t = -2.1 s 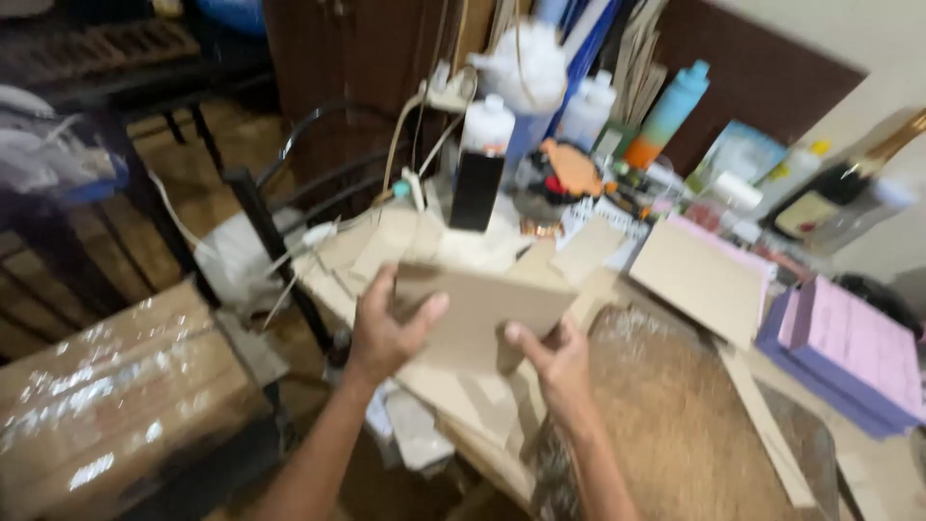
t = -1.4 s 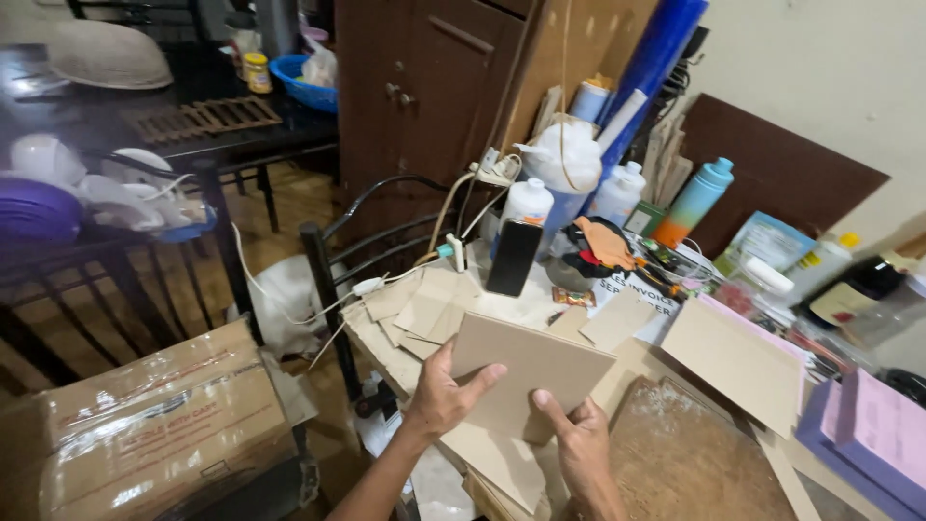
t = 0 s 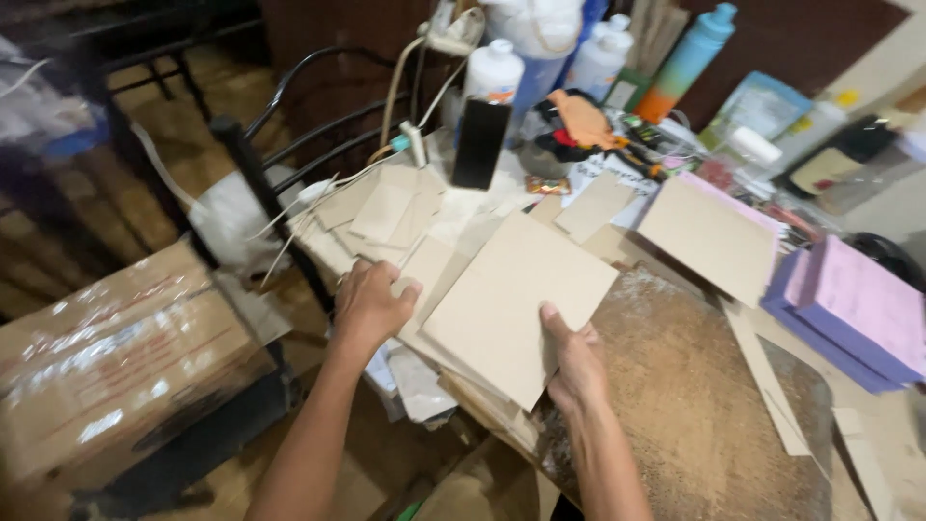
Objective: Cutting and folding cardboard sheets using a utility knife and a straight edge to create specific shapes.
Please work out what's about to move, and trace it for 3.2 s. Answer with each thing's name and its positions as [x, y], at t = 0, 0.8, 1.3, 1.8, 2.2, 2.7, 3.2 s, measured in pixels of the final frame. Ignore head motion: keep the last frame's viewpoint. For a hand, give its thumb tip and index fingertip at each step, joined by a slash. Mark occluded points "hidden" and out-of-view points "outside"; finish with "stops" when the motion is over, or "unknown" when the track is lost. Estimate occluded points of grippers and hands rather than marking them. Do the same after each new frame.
small stack of cardboard sheets: [518, 307] [723, 408] [727, 401] [728, 405] [731, 397] [741, 420] [701, 422]
left hand: [419, 287]/[396, 279] [708, 392]/[693, 357] [708, 397]/[653, 311] [707, 377]/[663, 308] [727, 360]/[698, 331] [697, 343]/[703, 370] [659, 408]/[636, 347]
right hand: [537, 302]/[542, 302] [724, 433]/[726, 419] [743, 432]/[738, 412] [755, 424]/[742, 402] [798, 430]/[777, 395] [756, 437]/[745, 451] [718, 450]/[711, 442]

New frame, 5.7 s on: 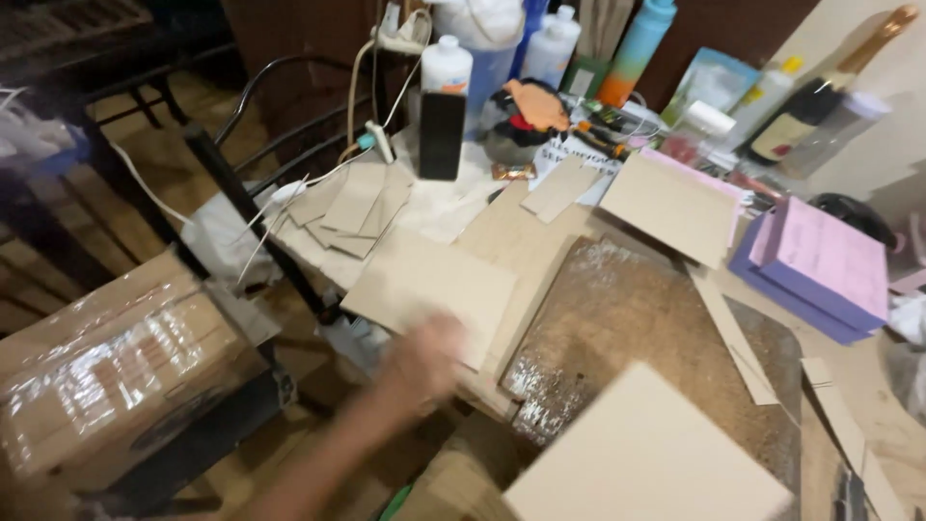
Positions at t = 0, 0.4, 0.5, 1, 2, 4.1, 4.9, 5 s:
small stack of cardboard sheets: hidden [674, 481] [699, 500] [551, 459] [565, 492] [604, 452] [598, 460] [632, 453]
left hand: [452, 363]/[458, 336] [414, 321]/[359, 279] [416, 324]/[357, 271] [412, 316]/[349, 257] [384, 267]/[366, 276] [529, 419]/[498, 445] [544, 429]/[540, 394] [577, 432]/[578, 395]

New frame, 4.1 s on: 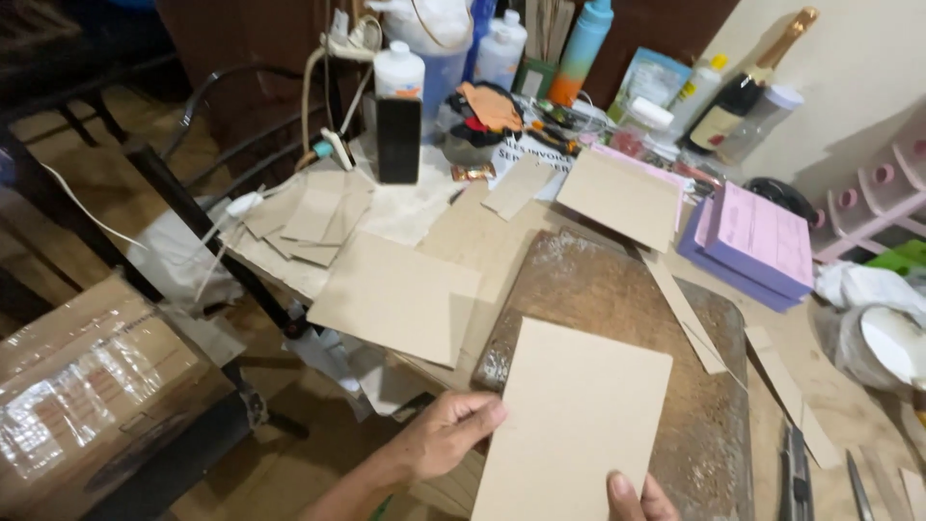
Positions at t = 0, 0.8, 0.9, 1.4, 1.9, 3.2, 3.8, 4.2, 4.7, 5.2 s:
small stack of cardboard sheets: [576, 431] [572, 441] [602, 431] [660, 342] [652, 337] [661, 341] [638, 341] [637, 344] [654, 329] [610, 301]
left hand: [504, 408]/[476, 437] [519, 417]/[513, 384] [549, 416]/[548, 381] [647, 321]/[604, 263] [628, 322]/[623, 310] [617, 334]/[602, 291] [611, 333]/[580, 282] [613, 336]/[585, 284] [620, 320]/[605, 297] [592, 278]/[575, 263]

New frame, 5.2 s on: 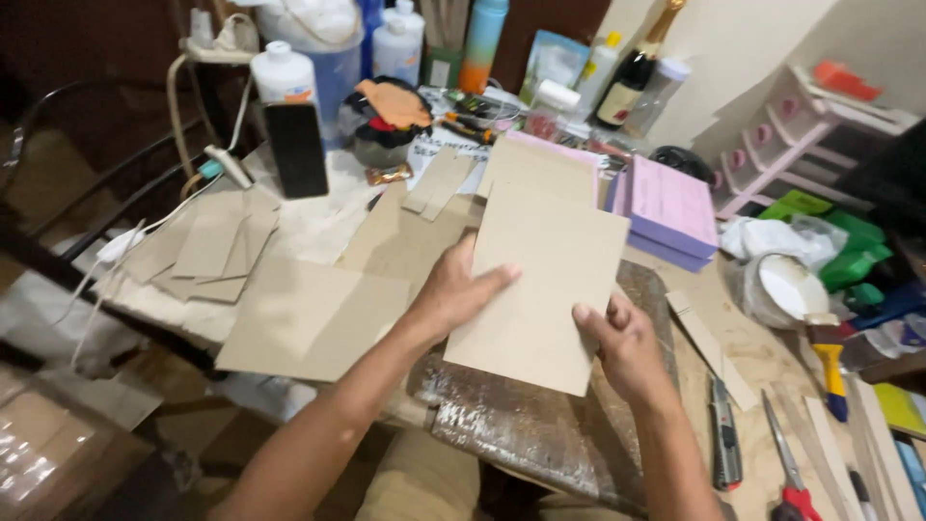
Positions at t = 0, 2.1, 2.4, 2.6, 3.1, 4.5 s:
small stack of cardboard sheets: [538, 292] [526, 358] [521, 343] [517, 340] stops
black and silver utility knife: [723, 434] [723, 434] [723, 434] [723, 434] [723, 434] [599, 342]
left hand: [518, 272]/[501, 258] [539, 318]/[550, 296] [537, 307]/[543, 293] [530, 307]/[535, 293] [534, 332]/[555, 314] [570, 382]/[567, 297]

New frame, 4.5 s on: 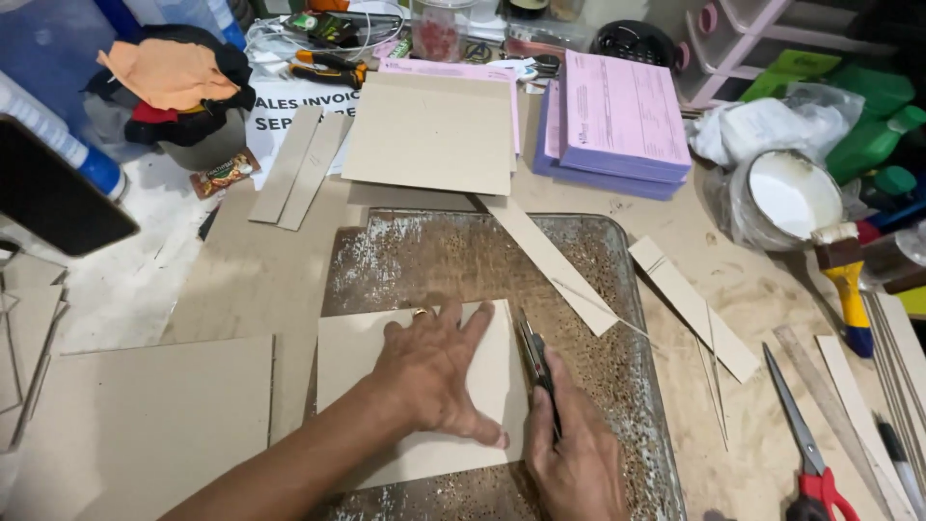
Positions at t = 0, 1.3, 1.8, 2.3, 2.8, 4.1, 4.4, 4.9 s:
black and silver utility knife: [538, 369] [543, 417] [565, 471] [582, 515] [539, 355] [530, 356] [526, 351] [536, 404]
right hand: [541, 402]/[551, 353] [550, 454]/[556, 394] unknown

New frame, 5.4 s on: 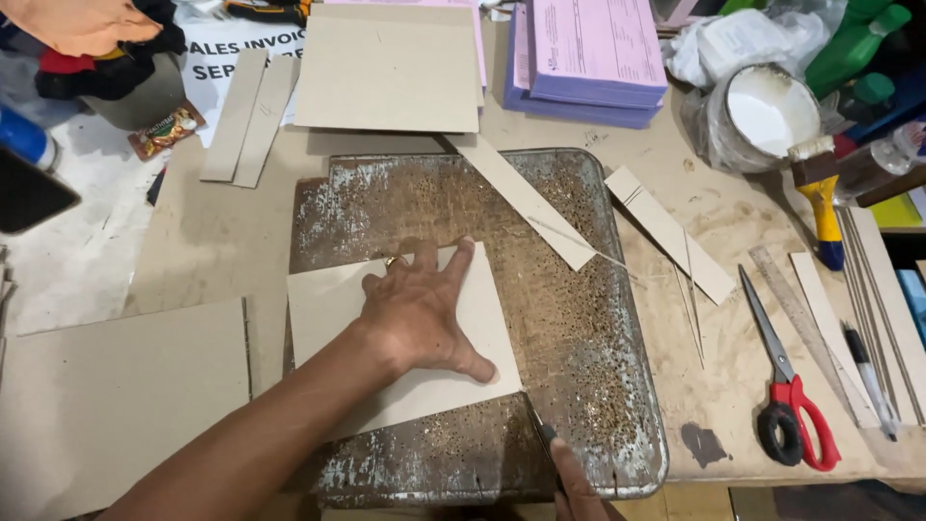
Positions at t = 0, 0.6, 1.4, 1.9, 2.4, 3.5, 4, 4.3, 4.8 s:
black and silver utility knife: [546, 437] [513, 296] [496, 284] [524, 382] [564, 436] [499, 284] [544, 368] [559, 379] [535, 387]
right hand: [550, 516]/[546, 453] [522, 329]/[527, 277] [503, 309]/[504, 264] [529, 431]/[535, 371] [569, 512]/[582, 441] [506, 302]/[504, 260] [549, 405]/[563, 342] [570, 422]/[576, 366] [544, 425]/[548, 363]

